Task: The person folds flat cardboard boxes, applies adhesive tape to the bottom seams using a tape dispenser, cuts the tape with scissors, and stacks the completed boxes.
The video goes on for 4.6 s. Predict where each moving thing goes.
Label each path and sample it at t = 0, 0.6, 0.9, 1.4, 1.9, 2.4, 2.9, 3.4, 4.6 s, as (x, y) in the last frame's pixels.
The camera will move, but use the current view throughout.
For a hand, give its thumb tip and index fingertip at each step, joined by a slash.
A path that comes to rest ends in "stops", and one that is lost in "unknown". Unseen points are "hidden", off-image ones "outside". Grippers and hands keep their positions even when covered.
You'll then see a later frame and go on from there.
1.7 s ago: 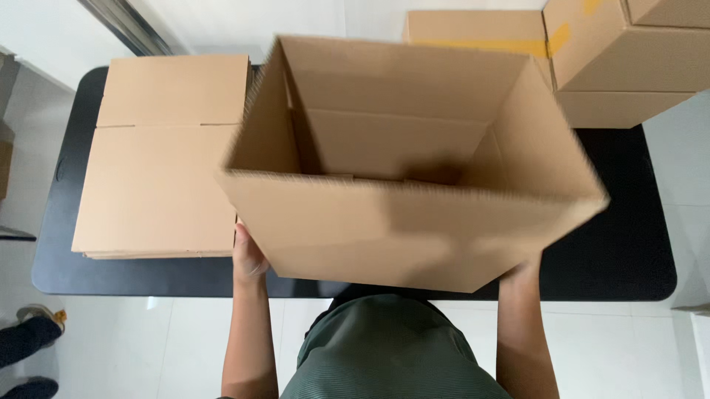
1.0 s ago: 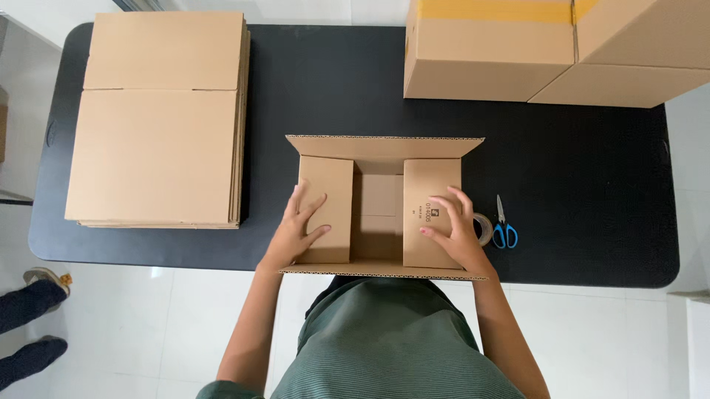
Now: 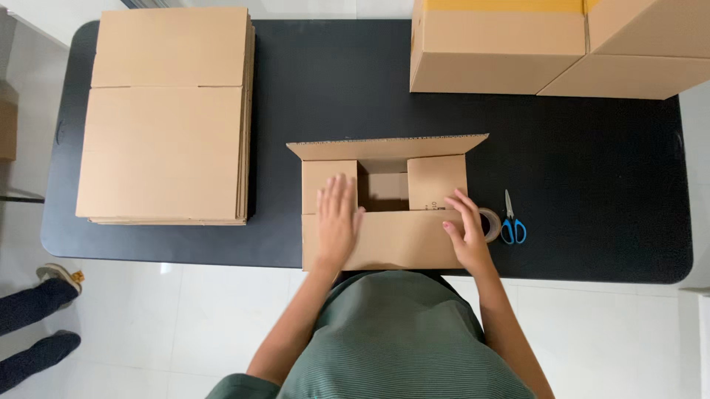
brown cardboard box: (385, 205) (385, 185) (382, 188) (385, 191) (392, 190) (395, 194) (390, 193) (381, 190) (374, 191)
roll of brown packing tape: (488, 225) (488, 225) (488, 225) (488, 225) (488, 225) (489, 228) (504, 207) (382, 188) (367, 169)
left hand: (365, 207)/(353, 179) (400, 234)/(401, 192) (393, 253)/(409, 207) (399, 254)/(387, 192) (395, 213)/(395, 187) (382, 209)/(391, 190) (378, 208)/(389, 187) (371, 212)/(368, 191) (340, 187)/(348, 176)
right hand: (444, 222)/(445, 199) (451, 198)/(463, 178) (416, 134)/(420, 98) (391, 214)/(394, 189) (453, 230)/(446, 207) (498, 238)/(491, 231) (524, 211)/(512, 197) (395, 193)/(390, 178) (376, 186)/(375, 184)

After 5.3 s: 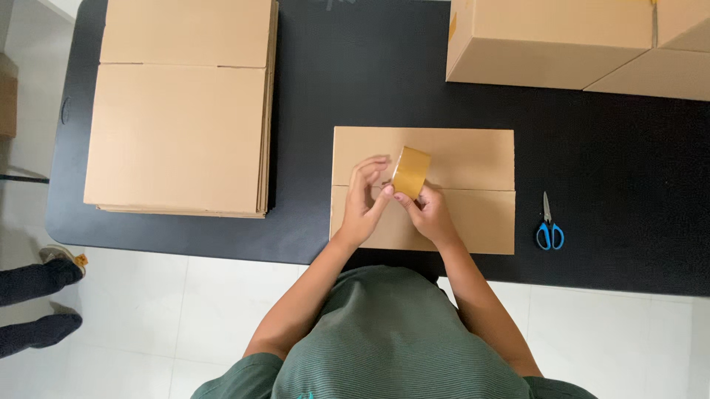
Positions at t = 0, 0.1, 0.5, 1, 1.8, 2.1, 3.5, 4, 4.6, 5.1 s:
left hand: (394, 186)/(387, 165) (398, 185)/(399, 164) (401, 182)/(406, 169) (402, 181)/(403, 171) (401, 182)/(393, 170) (400, 184)/(394, 176) (400, 189)/(398, 175) (393, 178)/(394, 174) (392, 171)/(390, 172) (389, 190)/(393, 190)

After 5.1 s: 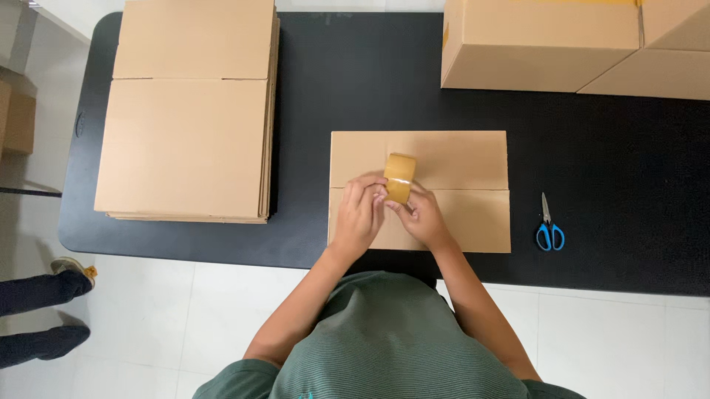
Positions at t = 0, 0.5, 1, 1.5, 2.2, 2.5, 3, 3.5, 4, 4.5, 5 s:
brown cardboard box: (419, 190) (419, 190) (419, 190) (419, 190) (419, 190) (419, 190) (419, 190) (422, 190) (411, 186) (422, 187) (439, 182)
roll of brown packing tape: (399, 177) (402, 176) (403, 177) (380, 180) (368, 187) (370, 184) (372, 184) (370, 184) (371, 184) (382, 186) (555, 193)
left hand: (381, 193)/(386, 194) (396, 189)/(394, 182) (395, 186)/(394, 184) (351, 172)/(348, 172) (305, 187)/(304, 187) (305, 191)/(305, 193) (311, 183)/(313, 187) (338, 184)/(340, 191) (335, 193)/(318, 177) (363, 230)/(351, 151) (363, 227)/(361, 158)
right hand: (386, 200)/(385, 196) (389, 199)/(389, 195) (389, 199)/(387, 192) (381, 201)/(400, 188) (376, 179)/(379, 174) (379, 178)/(374, 167) (386, 188)/(374, 164) (387, 189)/(376, 166) (385, 188)/(378, 169) (398, 191)/(392, 160) (564, 198)/(568, 172)

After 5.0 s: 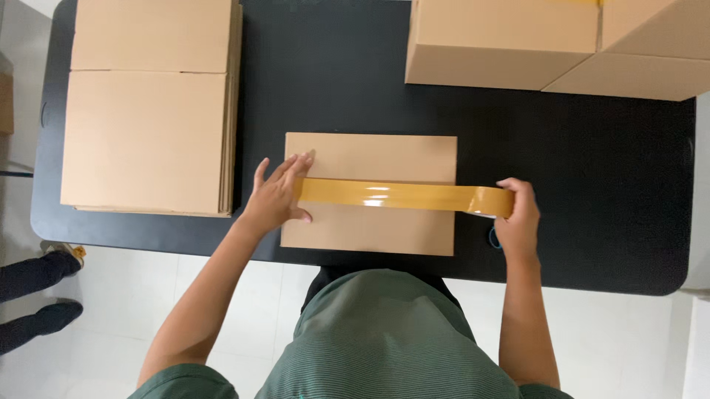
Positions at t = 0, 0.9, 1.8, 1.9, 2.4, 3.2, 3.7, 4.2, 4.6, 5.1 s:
brown cardboard box: (369, 193) (380, 196) (381, 197) (380, 198) (378, 197) (371, 191) (387, 192) (397, 181) (399, 161) (399, 162)
roll of brown packing tape: (489, 202) (472, 200) (472, 199) (472, 198) (470, 202) (472, 202) (438, 180) (417, 173) (425, 150) (425, 151)
left hand: (310, 228)/(307, 161) (324, 217)/(296, 180) (370, 213)/(330, 183) (422, 223)/(389, 183) (482, 236)/(477, 196) (315, 188)/(281, 177) (369, 223)/(345, 171) (383, 215)/(330, 152) (423, 204)/(362, 134) (426, 204)/(368, 130)
right hand: (500, 206)/(502, 183) (481, 202)/(478, 188) (482, 196)/(481, 187) (482, 197)/(483, 186) (466, 204)/(456, 201) (458, 195)/(434, 192) (437, 190)/(463, 168) (445, 190)/(461, 161) (455, 168)/(465, 132) (447, 161)/(465, 135)

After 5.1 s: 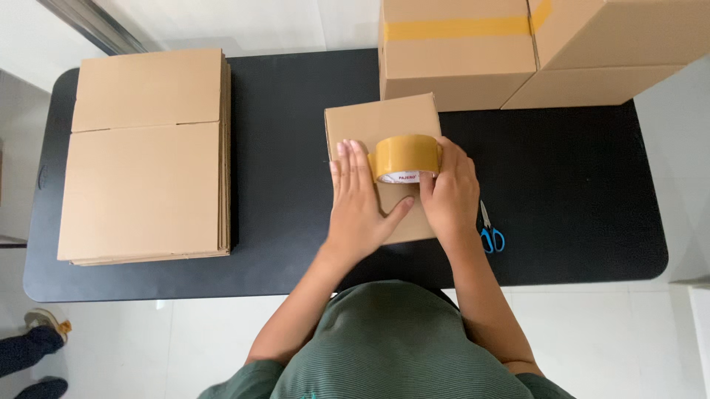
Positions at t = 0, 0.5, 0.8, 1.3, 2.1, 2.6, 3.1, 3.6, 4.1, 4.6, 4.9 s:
roll of brown packing tape: (407, 158) (414, 160) (427, 162) (433, 161) (377, 151) (362, 147) (363, 149) (359, 145) (488, 260) (459, 230) (458, 228)
blue-handled scissors: (489, 231) (488, 226) (481, 232) (501, 220) (390, 240) (374, 200) (385, 204) (422, 200) (508, 229) (480, 231) (482, 224)
left hand: (414, 199)/(356, 144) (397, 175)/(387, 129) (404, 175)/(402, 131) (417, 172)/(414, 129) (362, 139)/(388, 117) (349, 139)/(376, 113) (355, 140)/(381, 115) (328, 139)/(351, 107) (480, 283)/(503, 282) (457, 248)/(461, 245) (503, 254)/(511, 243)
right hand: (427, 165)/(438, 140) (497, 232)/(500, 225) (481, 250)/(493, 244) (482, 232)/(486, 229) (369, 265)/(399, 262) (349, 210)/(379, 220) (378, 222)/(391, 221) (408, 220)/(427, 231) (501, 248)/(514, 245) (488, 251)/(489, 245) (487, 236)/(488, 235)

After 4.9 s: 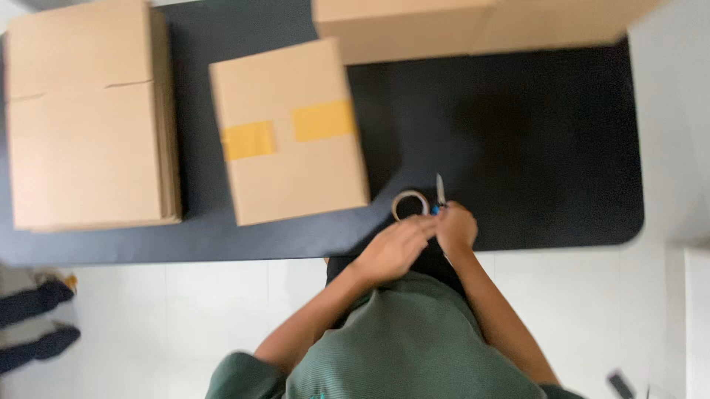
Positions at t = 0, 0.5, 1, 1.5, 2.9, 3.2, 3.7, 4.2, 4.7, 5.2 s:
brown cardboard box: (291, 132) (296, 144) (350, 138) (381, 123) outside stops
blue-handled scissors: (440, 199) (420, 213) (420, 213) (420, 213) (420, 213) (420, 213) (420, 213) (420, 213) (420, 213) hidden
flattened cardboard box: (81, 114) (81, 114) (81, 114) (81, 114) (81, 114) (81, 114) (81, 114) (112, 107) (110, 86) (167, 90)
left hand: (428, 241)/(440, 229) (292, 178)/(235, 129) (238, 179)/(218, 130) (275, 173)/(296, 171) outside (317, 55)/(292, 48) (203, 204)/(194, 206) (171, 208)/(179, 205) (153, 195)/(162, 190) (207, 247)/(215, 231)
right hand: (444, 213)/(447, 212) (296, 213)/(301, 172) (411, 188)/(394, 159) (485, 168)/(490, 150) outside (392, 37)/outside (212, 184)/(203, 177) (184, 193)/(195, 185) (204, 139)/(206, 136) (242, 226)/(265, 202)

